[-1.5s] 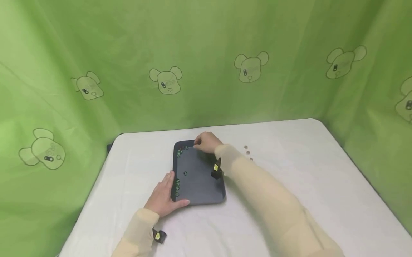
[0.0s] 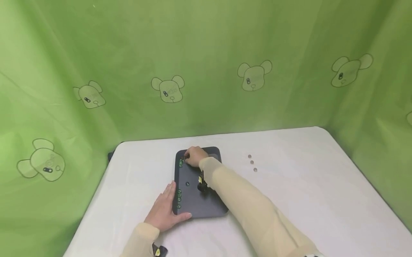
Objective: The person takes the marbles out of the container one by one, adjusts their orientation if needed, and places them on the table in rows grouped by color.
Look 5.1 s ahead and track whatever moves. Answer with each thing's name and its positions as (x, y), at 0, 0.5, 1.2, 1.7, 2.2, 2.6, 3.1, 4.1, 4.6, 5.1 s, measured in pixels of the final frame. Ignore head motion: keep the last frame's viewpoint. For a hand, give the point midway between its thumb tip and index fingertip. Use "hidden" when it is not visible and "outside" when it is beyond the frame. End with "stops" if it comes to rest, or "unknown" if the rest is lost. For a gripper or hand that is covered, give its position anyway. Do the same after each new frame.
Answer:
brown glass marble: (185, 158) (185, 159) (192, 158) (230, 155) (258, 165) (265, 169) (265, 171) (260, 175) stops
left hand: (193, 196) (192, 196) (193, 195) (193, 195) (193, 195) (191, 190) (193, 182) unknown
right hand: (195, 158) (196, 160) (203, 158) (240, 153) (267, 163) (274, 167) (275, 170) (269, 173) stops

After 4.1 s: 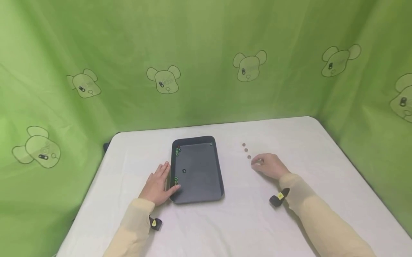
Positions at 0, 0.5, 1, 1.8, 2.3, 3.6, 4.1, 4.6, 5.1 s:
right hand: (261, 163) (261, 164) (261, 164) (265, 158) (259, 147) (197, 143) (191, 147) (190, 150) (192, 151)

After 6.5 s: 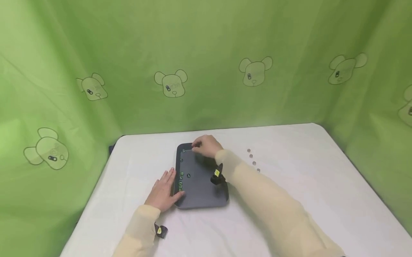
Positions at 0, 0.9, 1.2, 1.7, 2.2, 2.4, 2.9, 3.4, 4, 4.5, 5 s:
brown glass marble: (192, 148) (247, 163) (256, 168) (264, 173) (262, 177) stops
right hand: (203, 147) (256, 163) (265, 167) (273, 173) (271, 178) (269, 178) (270, 179) (270, 179) (271, 172) (263, 171) (241, 168)

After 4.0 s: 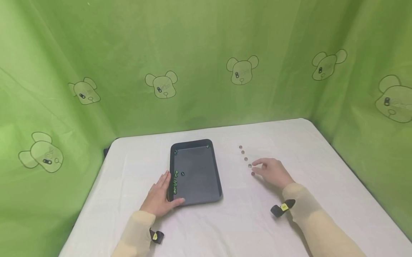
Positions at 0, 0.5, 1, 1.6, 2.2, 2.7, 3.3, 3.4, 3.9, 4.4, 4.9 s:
green glass marble: (174, 191) (174, 191) (174, 191) (174, 191) (174, 191) (174, 190) (175, 191) (175, 188) (197, 159) (224, 147) (229, 146)
right hand: (261, 166) (253, 165) (232, 163) (203, 170) (186, 186) (186, 192) (187, 192) (187, 188) (208, 159) (234, 146) (238, 145)

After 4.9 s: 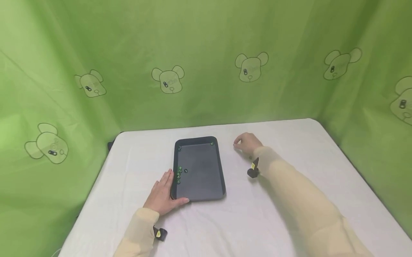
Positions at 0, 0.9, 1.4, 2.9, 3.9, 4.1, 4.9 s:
right hand: (244, 144) (242, 142) (242, 142) (245, 136) (230, 147) (225, 148) (207, 157)

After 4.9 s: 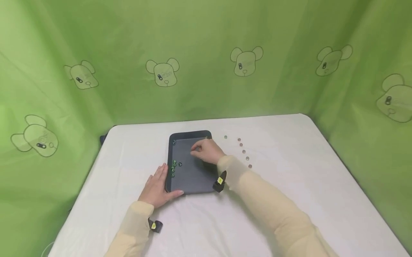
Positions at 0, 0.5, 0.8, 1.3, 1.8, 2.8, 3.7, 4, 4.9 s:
green glass marble: (180, 164) (180, 164) (180, 164) (180, 164) (179, 165) (218, 138) (227, 141) stops
right hand: (201, 151) (193, 158) (191, 160) (191, 163) (190, 165) (226, 139) (237, 141) stops

